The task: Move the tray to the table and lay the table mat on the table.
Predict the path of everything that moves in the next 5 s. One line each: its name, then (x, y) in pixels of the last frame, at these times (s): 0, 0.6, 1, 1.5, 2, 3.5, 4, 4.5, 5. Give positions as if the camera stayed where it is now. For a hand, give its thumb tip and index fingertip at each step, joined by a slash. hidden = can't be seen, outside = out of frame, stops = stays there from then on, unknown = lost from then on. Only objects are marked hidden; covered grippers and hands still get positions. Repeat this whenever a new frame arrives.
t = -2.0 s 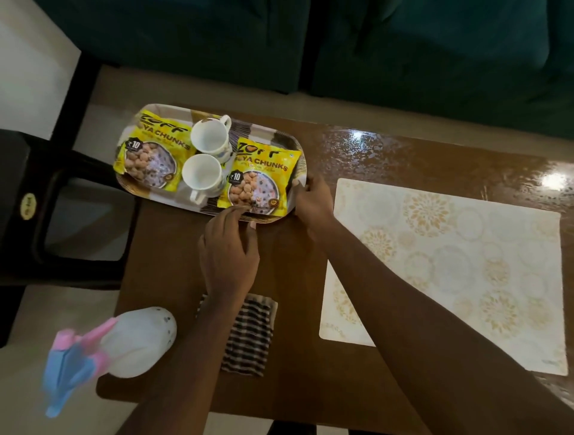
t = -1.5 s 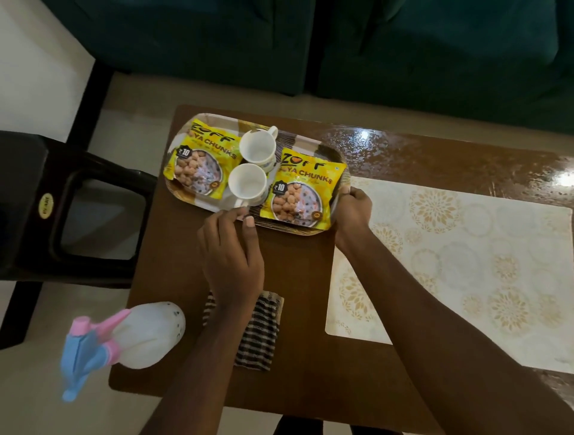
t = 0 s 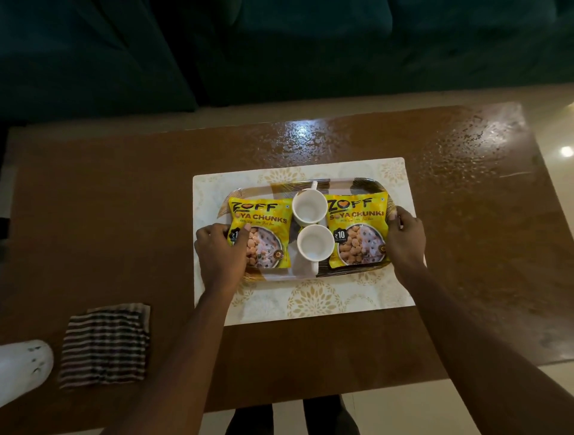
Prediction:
yellow soya chunks packet: (260, 232) (259, 226) (260, 225) (261, 229) (259, 230) (258, 249) stops
left hand: (246, 225)/(232, 232) (249, 228)/(227, 219) (282, 241)/(256, 202) (280, 249)/(260, 203) (281, 250)/(261, 205) (278, 272)/(257, 219) (279, 213)/(274, 207) (294, 210)/(291, 228) (297, 206)/(288, 224)
right hand: (395, 211)/(386, 210) (378, 218)/(393, 207) (347, 228)/(354, 197) (343, 232)/(357, 202) (346, 234)/(361, 200) (339, 248)/(353, 213) (334, 249)/(336, 242) (327, 248)/(323, 236) (329, 249)/(324, 269)

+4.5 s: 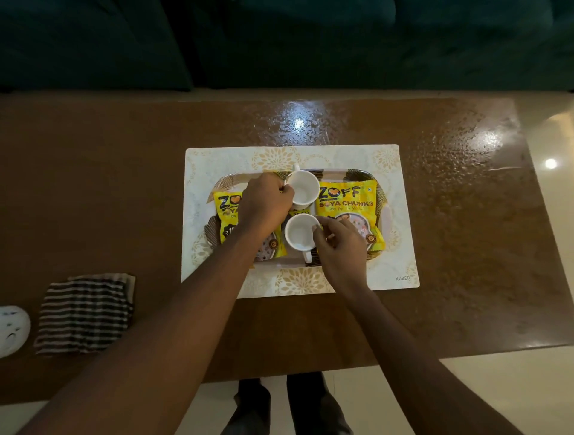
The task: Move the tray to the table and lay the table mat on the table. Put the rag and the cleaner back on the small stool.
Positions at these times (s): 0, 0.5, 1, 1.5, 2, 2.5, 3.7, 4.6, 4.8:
left hand: (287, 187)/(283, 206) (290, 184)/(281, 202) (267, 224)/(255, 200) (267, 234)/(247, 196) (239, 231)/(208, 213) (245, 252)/(206, 227) (148, 333)/(117, 252) unknown
right hand: (318, 226)/(315, 215) (319, 228)/(314, 247) (332, 221)/(339, 195) (336, 221)/(354, 194) (368, 229)/(387, 215) (371, 237)/(394, 225) (233, 301)/(266, 243) outside outside

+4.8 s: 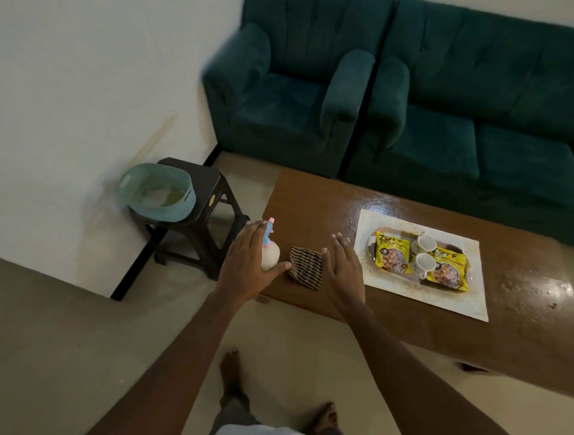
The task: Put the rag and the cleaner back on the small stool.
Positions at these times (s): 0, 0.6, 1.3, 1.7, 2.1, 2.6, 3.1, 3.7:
spray bottle with blue and pink trigger: (269, 250) (269, 250) (269, 252) (253, 253) (218, 232) (138, 168) (128, 168) (146, 187)
striped checkered rag: (306, 267) (306, 267) (305, 263) (288, 273) (259, 243) (193, 159) (159, 159) (176, 199)
left hand: (290, 264)/(265, 222) (251, 269)/(247, 226) (272, 259)/(273, 233) (259, 255)/(252, 234) (223, 231)/(209, 219) (138, 160)/(130, 146) (127, 165)/(123, 151) (143, 185)/(143, 173)
right hand: (326, 249)/(333, 236) (289, 257)/(304, 242) (292, 272)/(297, 252) (280, 273)/(283, 272) (261, 234)/(254, 238) (189, 160)/(188, 161) (153, 159)/(155, 161) (165, 208)/(174, 195)

